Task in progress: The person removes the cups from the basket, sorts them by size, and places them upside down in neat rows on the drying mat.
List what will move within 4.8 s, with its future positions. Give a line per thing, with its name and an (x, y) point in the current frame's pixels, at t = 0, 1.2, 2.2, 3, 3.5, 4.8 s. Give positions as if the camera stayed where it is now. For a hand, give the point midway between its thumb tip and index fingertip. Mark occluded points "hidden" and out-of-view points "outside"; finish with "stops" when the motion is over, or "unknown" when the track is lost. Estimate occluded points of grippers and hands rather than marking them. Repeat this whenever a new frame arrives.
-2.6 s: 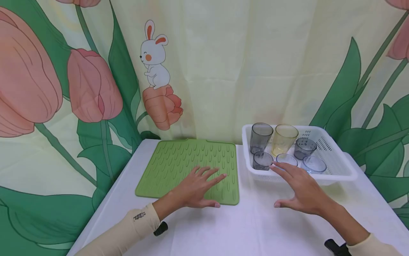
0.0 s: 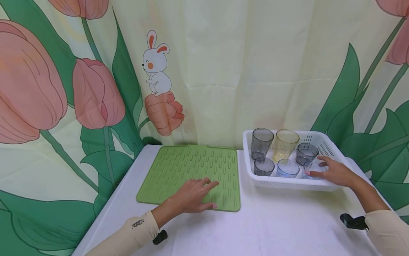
small clear blue cup: (313, 171) (310, 171) (311, 167) (295, 167) (272, 183) (260, 182)
left hand: (220, 195) (227, 181) (250, 165) (259, 168) (267, 184) (258, 180)
right hand: (317, 166) (316, 171) (316, 166) (299, 167) (275, 183) (258, 191)

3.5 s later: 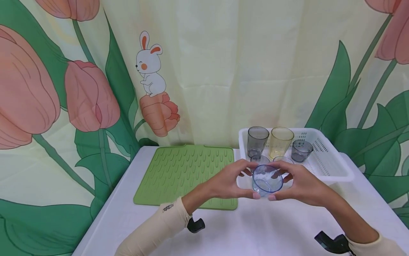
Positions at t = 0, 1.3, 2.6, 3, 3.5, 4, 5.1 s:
small clear blue cup: (267, 181) (255, 179) (251, 181) (245, 180) (236, 181) (224, 171) (194, 151)
left hand: (262, 182) (254, 178) (244, 181) (240, 180) (229, 181) (199, 186) (148, 193)
right hand: (271, 181) (254, 189) (260, 184) (254, 183) (248, 183) (235, 172) (199, 147)

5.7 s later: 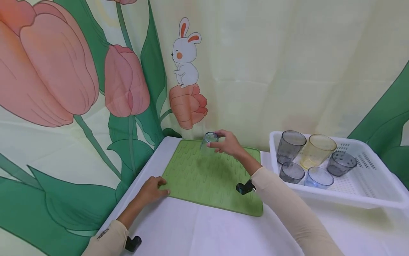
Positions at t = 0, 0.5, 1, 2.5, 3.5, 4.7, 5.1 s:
small clear blue cup: (208, 144) (196, 145) (190, 143) stops
left hand: (169, 189) (169, 189) (168, 188) (169, 188) (177, 184) (216, 178) (228, 177)
right hand: (212, 139) (199, 140) (193, 139) (194, 138) (200, 156) (239, 176) (265, 178)

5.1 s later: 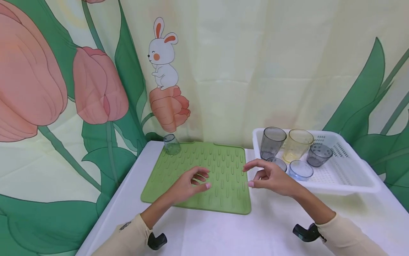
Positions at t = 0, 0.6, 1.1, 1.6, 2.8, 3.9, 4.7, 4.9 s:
small clear blue cup: (300, 171) (300, 171) (300, 171) (300, 171) (301, 159) (267, 179) (264, 176) (260, 175)
left hand: (213, 179) (228, 176) (238, 175) (248, 173) (260, 165) (268, 180) (264, 175) (261, 172)
right hand: (249, 178) (287, 163) (308, 161) (304, 171) (305, 159) (273, 180) (257, 186) (257, 185)

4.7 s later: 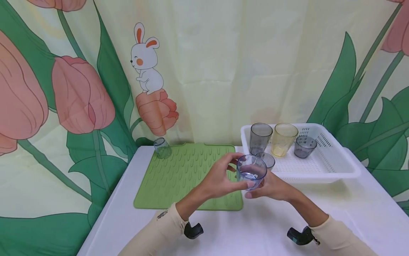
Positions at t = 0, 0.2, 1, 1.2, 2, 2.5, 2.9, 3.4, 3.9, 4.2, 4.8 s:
small clear blue cup: (251, 172) (247, 171) (247, 174) (246, 174) (243, 175) (238, 175) (228, 172) (218, 164) (206, 158) (199, 153) (186, 148)
left hand: (251, 171) (248, 169) (242, 172) (242, 172) (237, 175) (231, 174) (222, 172) (197, 179) (175, 192) (162, 195) (149, 200)
right hand: (246, 182) (246, 182) (253, 179) (252, 179) (250, 179) (245, 177) (238, 171) (226, 162) (211, 156) (202, 150) (188, 145)

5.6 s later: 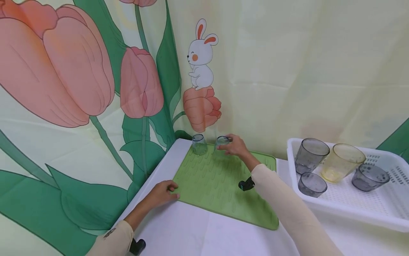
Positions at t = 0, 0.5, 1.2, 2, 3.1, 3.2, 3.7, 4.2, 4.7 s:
left hand: (180, 193) (180, 193) (180, 193) (181, 193) (208, 188) (212, 188) (231, 188) (246, 187) (254, 186)
right hand: (223, 143) (221, 143) (221, 143) (223, 145) (243, 170) (247, 173) (270, 186) (306, 181) (323, 171)

